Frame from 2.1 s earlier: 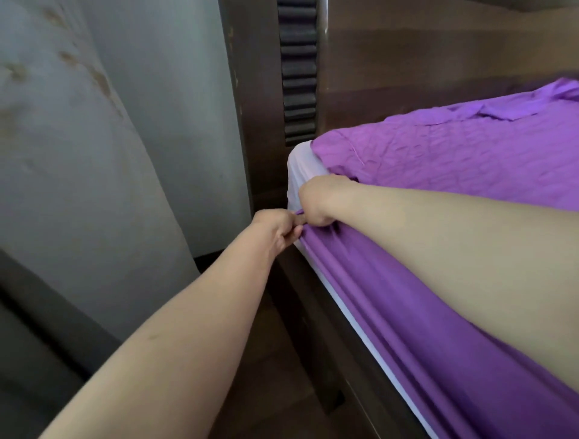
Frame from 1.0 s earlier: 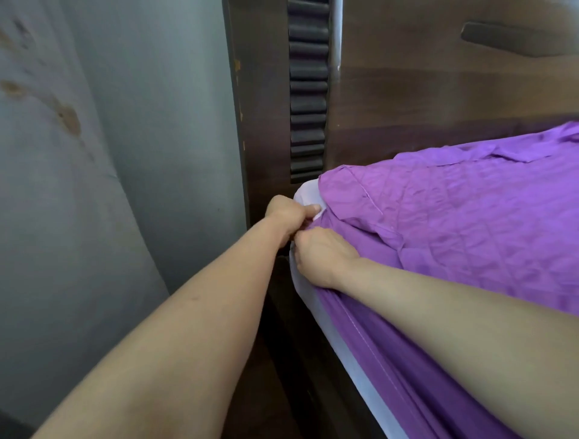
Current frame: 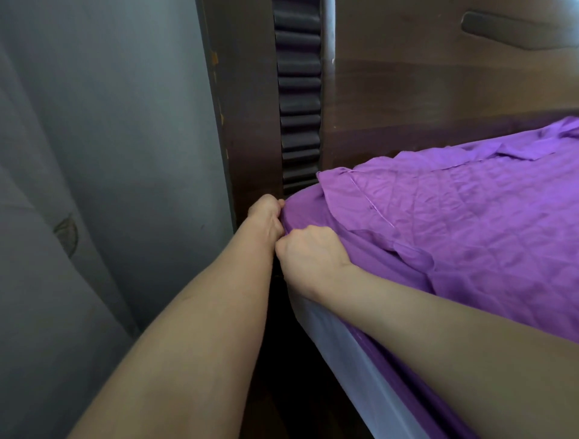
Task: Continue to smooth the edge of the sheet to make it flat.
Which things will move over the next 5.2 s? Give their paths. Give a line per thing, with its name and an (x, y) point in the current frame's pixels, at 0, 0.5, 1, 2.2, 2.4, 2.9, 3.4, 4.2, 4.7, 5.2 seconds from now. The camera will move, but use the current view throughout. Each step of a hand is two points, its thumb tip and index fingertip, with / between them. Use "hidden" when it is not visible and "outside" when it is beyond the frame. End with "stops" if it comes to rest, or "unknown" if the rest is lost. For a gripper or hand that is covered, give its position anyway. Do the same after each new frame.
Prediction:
purple quilted bed sheet: (466, 235) (440, 256) (459, 241) (464, 246) (463, 246) (520, 253) outside outside outside (474, 364)
left hand: (283, 209)/(292, 206) (279, 274)/(280, 278) (285, 284)/(287, 286) (305, 180)/(298, 199) (269, 200)/(267, 204) (260, 229)/(256, 230) (340, 269)/(380, 257) outside outside outside
right hand: (286, 244)/(279, 239) (295, 322)/(283, 310) (311, 233)/(324, 210) (299, 231)/(290, 229) (299, 234)/(292, 229) (306, 247)/(295, 240) (464, 362)/(502, 341) outside outside outside

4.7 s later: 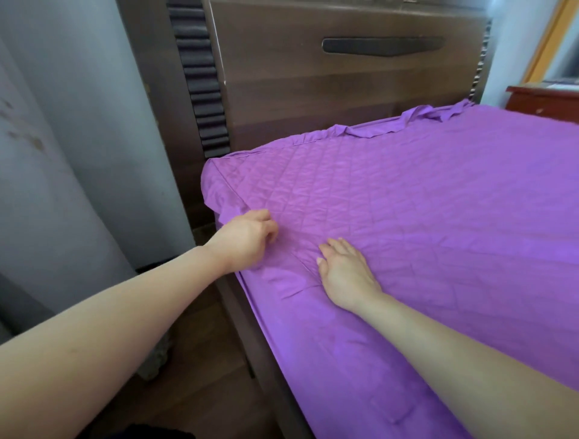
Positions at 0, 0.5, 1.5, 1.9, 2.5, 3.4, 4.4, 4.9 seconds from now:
purple quilted bed sheet: (425, 231) (424, 310) stops
left hand: (266, 234)/(272, 236) (314, 193)/(316, 183) (278, 31)/(278, 38) outside unknown
right hand: (319, 257)/(320, 241) (331, 217)/(338, 204) (317, 34)/(329, 40) outside unknown

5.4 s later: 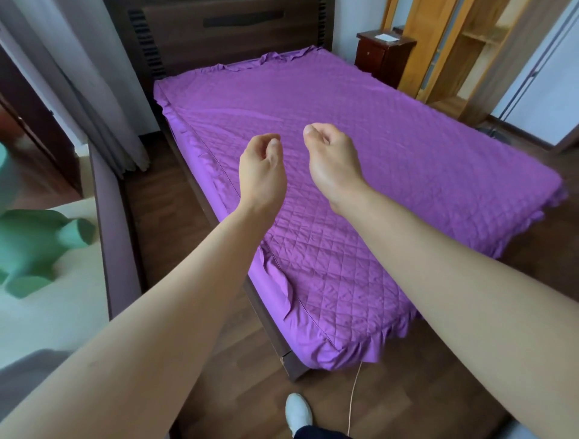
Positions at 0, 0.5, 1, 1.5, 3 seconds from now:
purple quilted bed sheet: (371, 163) (371, 163) (371, 163) (339, 249) (343, 251)
left hand: (272, 140)/(280, 134) (312, 191)/(318, 183) (316, 253)/(318, 248) (290, 293)/(288, 281) (316, 342)/(321, 343)
right hand: (308, 126)/(299, 133) (341, 177)/(334, 178) (333, 241)/(333, 238) (298, 310)/(299, 300) (337, 323)/(336, 325)

